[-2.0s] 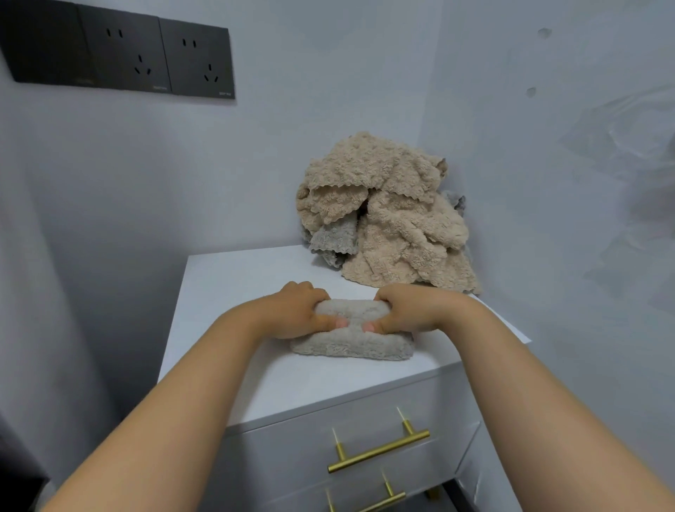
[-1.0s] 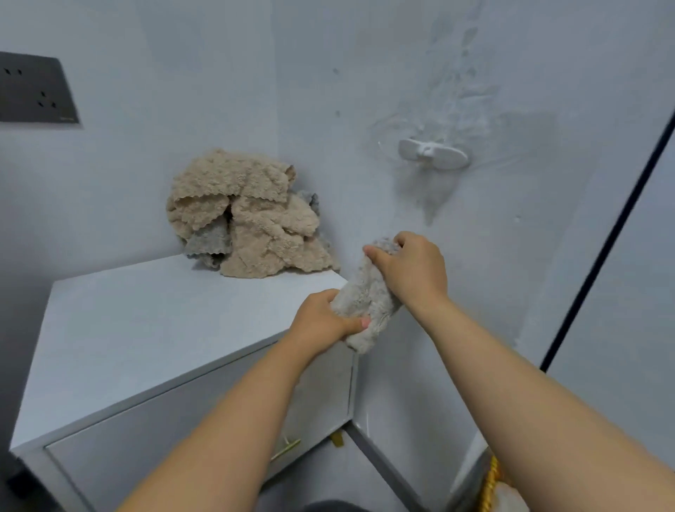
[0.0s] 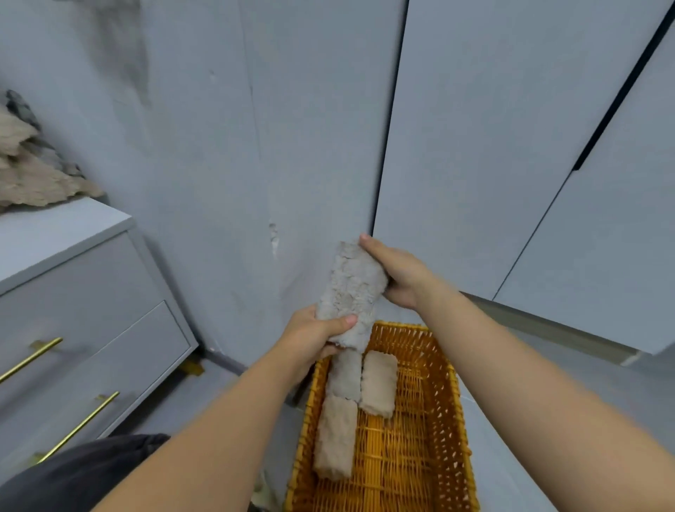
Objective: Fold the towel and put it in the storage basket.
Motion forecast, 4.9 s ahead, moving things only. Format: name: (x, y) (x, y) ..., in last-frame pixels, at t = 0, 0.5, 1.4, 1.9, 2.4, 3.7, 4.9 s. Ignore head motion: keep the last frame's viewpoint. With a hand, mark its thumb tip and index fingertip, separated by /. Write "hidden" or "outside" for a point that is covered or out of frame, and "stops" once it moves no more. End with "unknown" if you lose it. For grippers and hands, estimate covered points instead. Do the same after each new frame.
gray textured towel: (352, 295) (366, 322) (379, 457) (368, 443) (368, 459) (368, 451) hidden
left hand: (357, 319)/(353, 309) (373, 342)/(368, 344) (311, 405)/(308, 410) (311, 408)/(308, 409) (308, 409)/(305, 409) (299, 257)/(302, 225) outside
right hand: (354, 238)/(348, 253) (368, 293)/(367, 299) (379, 433)/(378, 431) (375, 415)/(389, 414) (359, 399)/(372, 376) (351, 248)/(366, 205) outside

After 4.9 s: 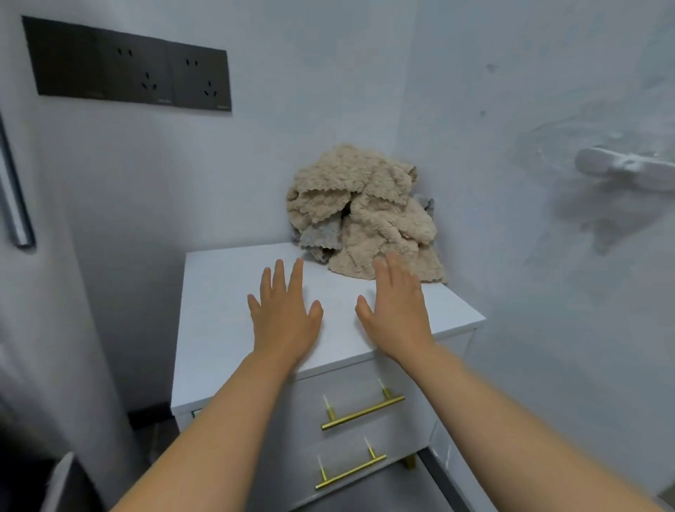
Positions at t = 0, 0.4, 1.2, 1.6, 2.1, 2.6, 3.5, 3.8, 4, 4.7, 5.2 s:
beige textured towel: (353, 173) (353, 173) (365, 222) (393, 269) (413, 265) (385, 321) (350, 344) (345, 349) (346, 349) (349, 290) (350, 302)
left hand: (315, 295)/(295, 255) (319, 286)/(295, 244) (361, 246)/(318, 185) (362, 233)/(361, 230) (353, 253)/(366, 250) (338, 295)/(348, 256) (291, 292)/(278, 262) (304, 299)/(286, 262) (302, 290)/(284, 252) (268, 230)/(281, 237) (268, 262)/(278, 258)
right hand: (361, 293)/(377, 256) (333, 254)/(333, 227) (387, 188)/(373, 183) (400, 233)/(391, 198) (456, 232)/(446, 200) (458, 252)/(467, 265) (414, 277)/(420, 270) (417, 304)/(421, 301) (411, 306)/(420, 295) (412, 228)/(409, 231) (431, 250)/(426, 262)

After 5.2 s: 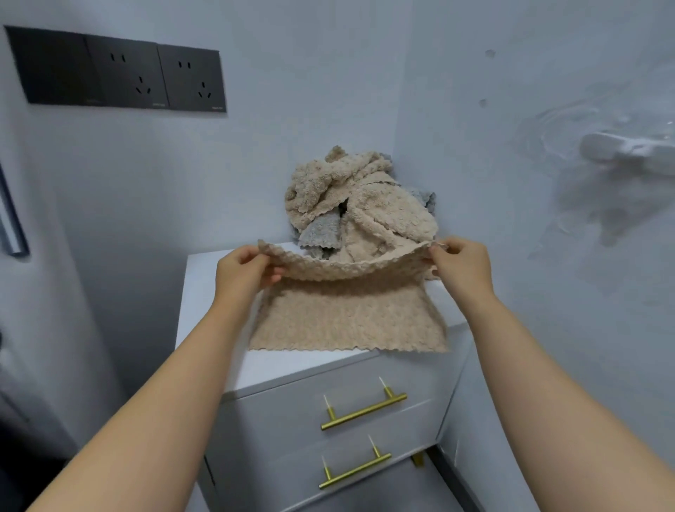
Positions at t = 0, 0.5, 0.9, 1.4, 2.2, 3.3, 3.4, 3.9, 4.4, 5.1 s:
beige textured towel: (348, 301) (344, 310) (347, 310) (355, 314) (359, 314) (446, 369) (440, 360) (400, 365) (424, 331) (365, 335)
left hand: (265, 262)/(274, 258) (264, 280)/(267, 288) (274, 306)/(266, 289) (264, 318)/(275, 308) (356, 327)/(341, 309) (407, 287)/(401, 260) (416, 283)/(406, 255) (380, 266)/(386, 255) (405, 292)/(393, 290) (344, 267)/(345, 265)
right hand: (430, 245)/(425, 258) (425, 300)/(424, 311) (431, 314)/(437, 311) (456, 322)/(452, 317) (437, 298)/(436, 310) (439, 244)/(441, 261) (435, 246)/(439, 263) (444, 297)/(427, 277) (457, 248)/(443, 263) (383, 267)/(397, 284)

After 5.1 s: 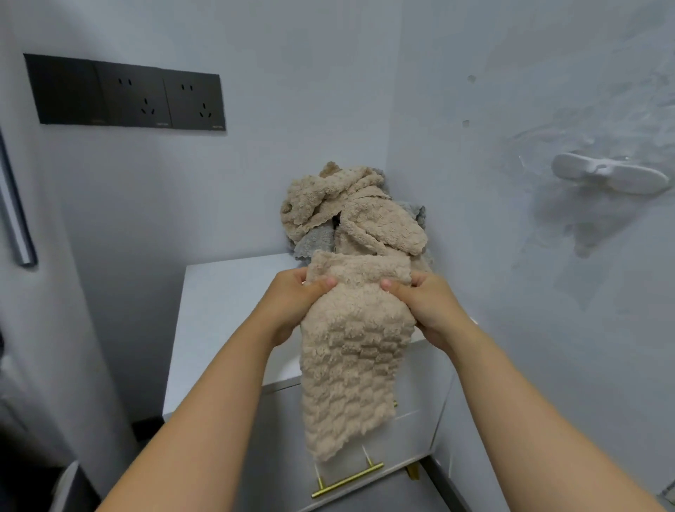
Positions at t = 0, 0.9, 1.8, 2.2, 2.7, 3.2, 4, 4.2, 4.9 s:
beige textured towel: (355, 343) (331, 353) (332, 363) (331, 366) (330, 364) (335, 337) (331, 334) (331, 337) (330, 342)
left hand: (336, 277)/(337, 275) (289, 297)/(285, 294) (290, 288)/(285, 308) (298, 319)/(284, 305) (297, 321)/(285, 306) (298, 307)/(293, 283) (272, 304)/(287, 299) (278, 291)/(287, 303) (310, 319)/(305, 304)
right hand: (373, 277)/(387, 294) (347, 296)/(366, 291) (353, 286)/(347, 300) (340, 317)/(352, 305) (345, 319)/(371, 301) (349, 302)/(373, 289) (368, 308)/(356, 294) (368, 303)/(352, 296) (338, 315)/(344, 308)

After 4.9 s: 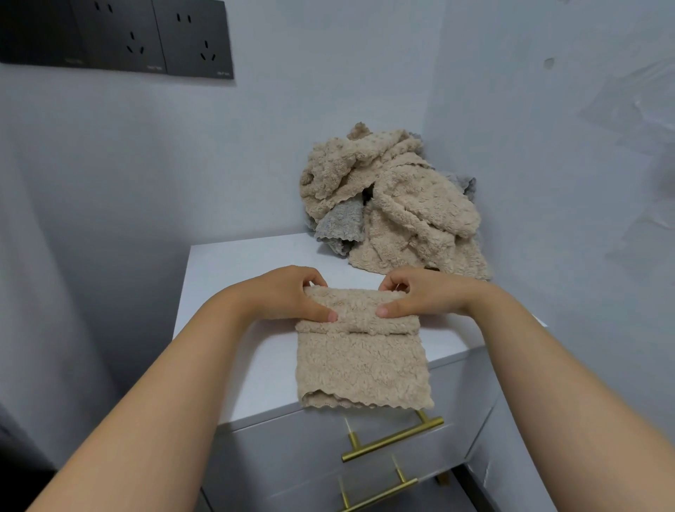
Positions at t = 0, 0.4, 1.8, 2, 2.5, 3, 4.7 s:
beige textured towel: (361, 344) (361, 340) (368, 301) (370, 306) (375, 323) (398, 311) outside
left hand: (337, 315)/(329, 296) (339, 311)/(324, 303) (311, 297)/(321, 284) (321, 262)/(324, 287) (358, 329)/(348, 303) (380, 319)/(365, 299) outside
right hand: (372, 312)/(377, 301) (374, 305)/(402, 309) (401, 303)/(386, 275) (405, 276)/(406, 282) (392, 328)/(386, 301) (404, 316)/(407, 295) outside

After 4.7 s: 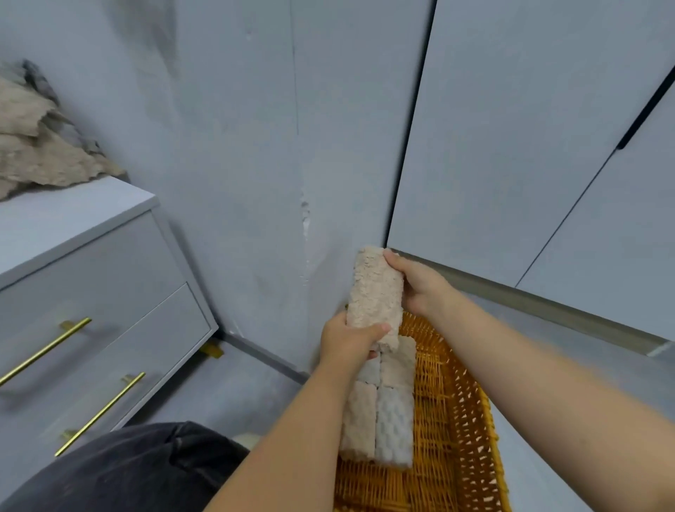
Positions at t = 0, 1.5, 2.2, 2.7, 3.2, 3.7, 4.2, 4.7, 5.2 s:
beige textured towel: (377, 298) (425, 366) (432, 355) (432, 351) (434, 376) (434, 376) hidden hidden hidden
left hand: (388, 325)/(375, 313) (339, 380)/(340, 379) (337, 380)/(339, 378) (340, 365)/(346, 365) (358, 298)/(359, 280) (226, 224)/(227, 184) outside outside outside
right hand: (379, 255)/(372, 262) (438, 352)/(440, 353) (406, 366)/(421, 348) (400, 361)/(413, 336) (397, 294)/(408, 260) (291, 192)/(280, 151) (31, 216)/(12, 161) outside (27, 155)/(34, 143)

